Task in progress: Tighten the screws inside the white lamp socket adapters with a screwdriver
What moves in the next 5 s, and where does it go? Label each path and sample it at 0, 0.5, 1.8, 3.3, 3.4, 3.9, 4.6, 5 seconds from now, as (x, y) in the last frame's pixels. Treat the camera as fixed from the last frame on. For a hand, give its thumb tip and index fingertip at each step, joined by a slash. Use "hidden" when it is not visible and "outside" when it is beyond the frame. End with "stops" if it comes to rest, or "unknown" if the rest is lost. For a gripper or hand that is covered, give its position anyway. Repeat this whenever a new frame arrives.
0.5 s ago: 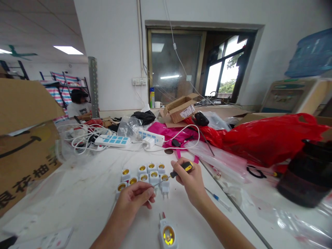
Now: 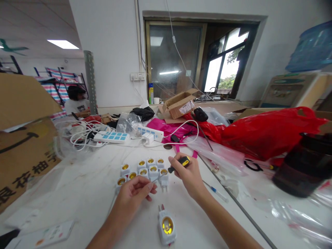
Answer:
black and yellow screwdriver: (177, 165) (179, 164) (171, 192) (181, 169) (180, 170) (180, 171) (179, 181) (173, 188)
left hand: (156, 182)/(152, 186) (158, 182)/(153, 185) outside/(167, 215) (159, 192)/(154, 190) (159, 193)/(153, 191) (158, 194)/(157, 194) (172, 245)/(171, 218) (173, 244)/(170, 218)
right hand: (167, 157)/(173, 168) (169, 156)/(175, 167) (161, 191)/(176, 197) (173, 155)/(177, 170) (171, 156)/(176, 171) (170, 157)/(176, 174) (164, 173)/(177, 188) (159, 182)/(176, 192)

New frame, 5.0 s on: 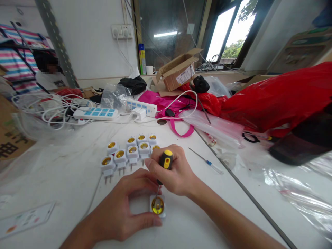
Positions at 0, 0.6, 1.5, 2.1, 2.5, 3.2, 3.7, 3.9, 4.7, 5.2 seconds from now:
black and yellow screwdriver: (164, 168) (164, 166) (153, 168) (152, 171) (152, 171) (143, 177) (149, 175) (151, 176) (152, 175) (147, 183)
white lamp socket adapter: (158, 206) (158, 205) (156, 208) (155, 208) (155, 207) (150, 204) (154, 200) stops
left hand: (163, 222)/(161, 195) (161, 221)/(159, 192) (154, 191)/(153, 193) (157, 227)/(157, 194) (158, 223)/(158, 193) (154, 209)/(154, 186) (156, 214)/(159, 189) (157, 211)/(159, 193) stops
right hand: (146, 163)/(167, 173) (146, 164)/(165, 173) (131, 173)/(136, 162) (127, 182)/(144, 174) (127, 180)/(147, 175) (123, 195)/(116, 166) (139, 193)/(129, 169) (149, 187)/(132, 165) (148, 184)/(138, 165) (151, 191)/(126, 181)

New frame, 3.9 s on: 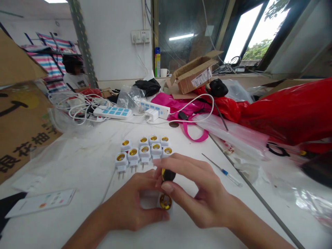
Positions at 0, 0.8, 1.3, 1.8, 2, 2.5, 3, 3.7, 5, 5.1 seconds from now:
black and yellow screwdriver: (168, 177) (168, 177) (163, 184) (166, 189) (166, 181) (168, 181) (172, 179) (173, 184) (167, 189) (168, 187)
right hand: (164, 188)/(151, 164) (163, 185)/(156, 165) (166, 193)/(145, 179) (159, 201)/(149, 179) (164, 193)/(149, 169) (165, 192)/(155, 171) (171, 185)/(166, 168) (161, 197)/(165, 180) (167, 201)/(157, 188) (164, 204)/(168, 191)

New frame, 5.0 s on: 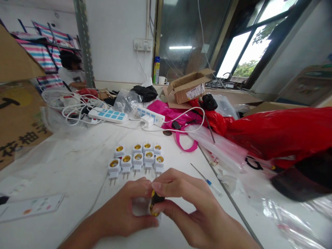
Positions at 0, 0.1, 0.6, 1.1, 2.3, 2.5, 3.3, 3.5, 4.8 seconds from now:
black and yellow screwdriver: (157, 198) (158, 196) (162, 190) (168, 196) (163, 191) (158, 201) (162, 193) (161, 196) (177, 199)
left hand: (158, 223)/(158, 204) (157, 224)/(158, 203) (158, 226)/(158, 211) (161, 227)/(164, 208) (159, 221)/(157, 205) (159, 220)/(158, 204) (159, 220)/(154, 207) (159, 218)/(154, 204) (161, 228)/(161, 203)
right hand: (156, 208)/(149, 197) (153, 211)/(158, 199) (148, 202)/(163, 197) (158, 194)/(176, 199) (153, 207)/(163, 192) (156, 210)/(153, 199) (152, 208)/(154, 195) (151, 207)/(155, 199) (169, 208)/(183, 207)

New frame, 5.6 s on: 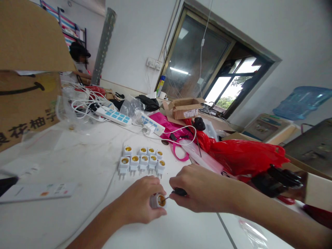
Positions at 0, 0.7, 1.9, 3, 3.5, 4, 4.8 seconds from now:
black and yellow screwdriver: (178, 192) (178, 192) (177, 186) (179, 189) (189, 154) (176, 159) (174, 160)
white lamp socket adapter: (159, 201) (159, 201) (159, 200) (158, 200) (158, 175) (137, 148) (138, 142)
left hand: (163, 217)/(165, 198) (164, 217)/(165, 199) (164, 211)/(163, 198) (162, 212)/(165, 198) (154, 177)/(161, 167) (137, 153)/(132, 143) (141, 144)/(141, 140)
right hand: (173, 196)/(180, 197) (174, 197)/(180, 197) (172, 193)/(177, 191) (175, 197)/(181, 195) (190, 148)/(187, 160) (176, 158)/(172, 167) (174, 157)/(171, 167)

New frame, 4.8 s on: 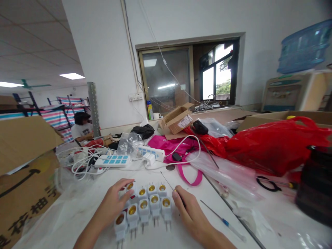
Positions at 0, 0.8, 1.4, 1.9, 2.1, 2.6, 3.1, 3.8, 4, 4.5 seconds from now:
black and yellow screwdriver: (176, 194) (182, 193) (184, 191) (184, 183) (180, 184) (174, 209) (168, 217) (164, 227) (162, 229) (170, 226)
white lamp socket adapter: (130, 188) (132, 195) stops
white lamp socket adapter: (142, 192) (142, 192) (145, 182) outside outside outside stops
left hand: (134, 188)/(136, 181) (141, 195)/(141, 185) (143, 185)/(150, 172) outside outside outside outside/(180, 246) outside/(185, 248) outside outside
right hand: (173, 192)/(177, 205) (176, 188)/(180, 202) (177, 187)/(178, 198) (177, 180)/(182, 179) (178, 182)/(181, 179) (168, 201)/(165, 195) (164, 220)/(159, 209) (168, 225)/(154, 214) (164, 245)/(152, 219) (169, 229)/(164, 212)

